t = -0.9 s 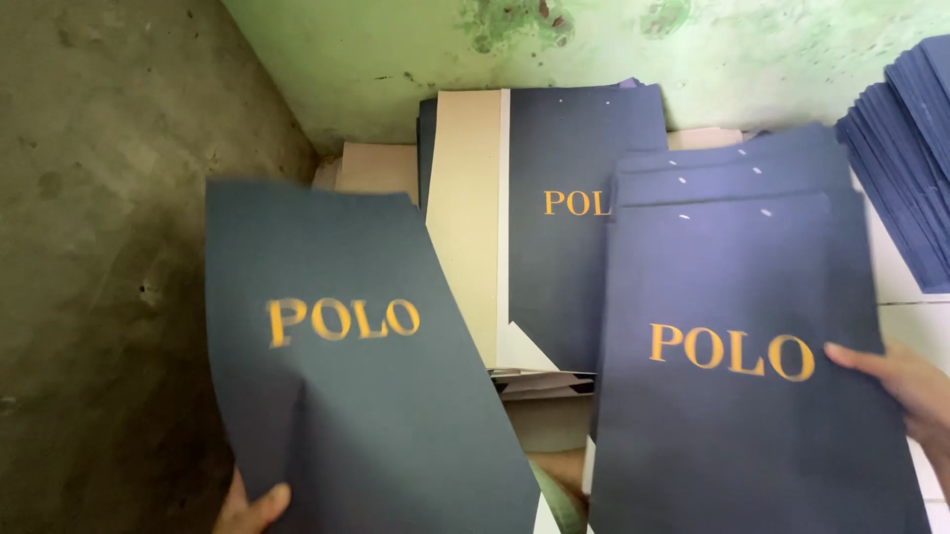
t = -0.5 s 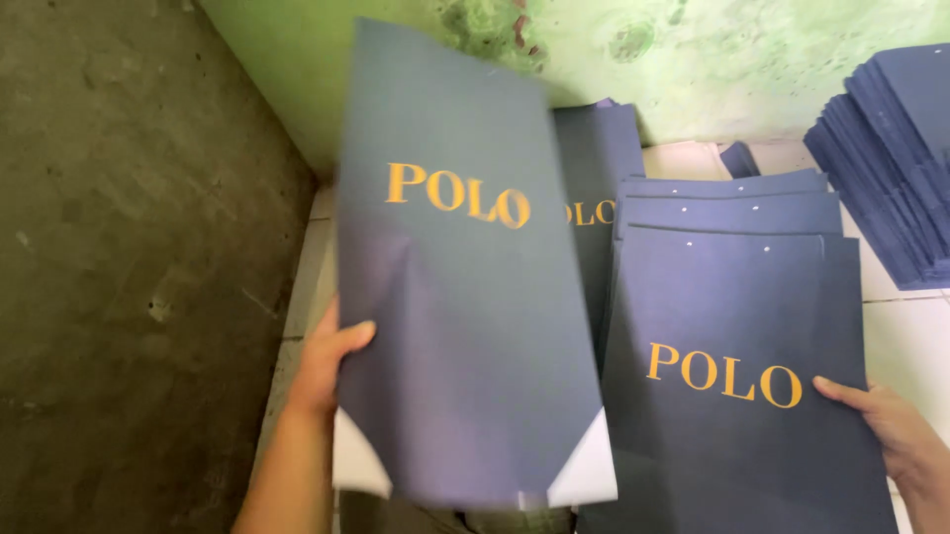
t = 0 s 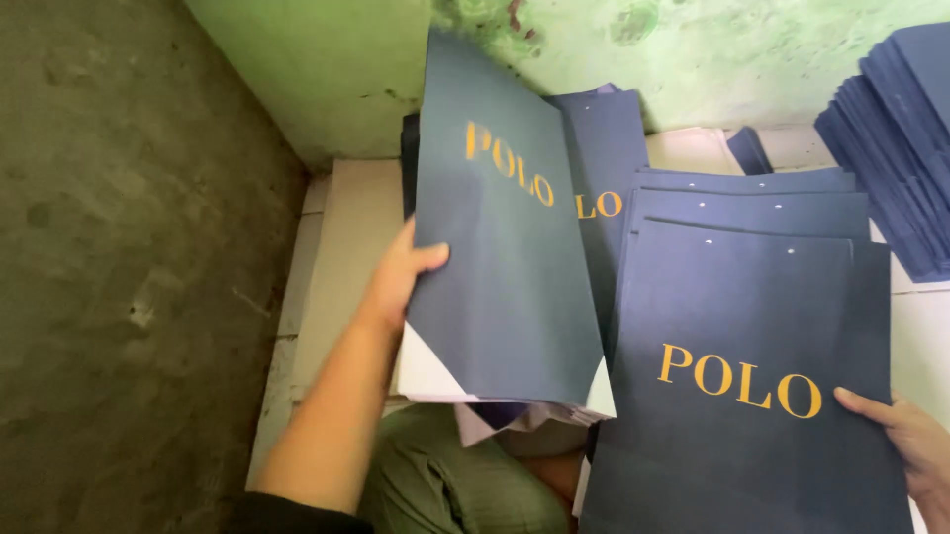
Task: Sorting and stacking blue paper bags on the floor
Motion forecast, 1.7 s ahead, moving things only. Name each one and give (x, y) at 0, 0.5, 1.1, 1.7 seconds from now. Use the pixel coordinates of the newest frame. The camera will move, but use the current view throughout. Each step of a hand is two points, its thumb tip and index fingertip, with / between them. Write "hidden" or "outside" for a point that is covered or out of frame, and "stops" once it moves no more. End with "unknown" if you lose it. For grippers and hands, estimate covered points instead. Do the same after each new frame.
bundle of blue POLO paper bags: (502, 245) (552, 110) (488, 252) (480, 253)
staggered stack of blue POLO paper bags: (747, 371) (726, 385) (744, 385) (777, 341)
left hand: (441, 258)/(440, 213) (388, 164)/(391, 150) (423, 286)/(399, 243) (621, 320)/(629, 298)
right hand: (846, 396)/(838, 399) (825, 387)/(823, 405) (841, 408)/(849, 410) (867, 489)/(886, 457)

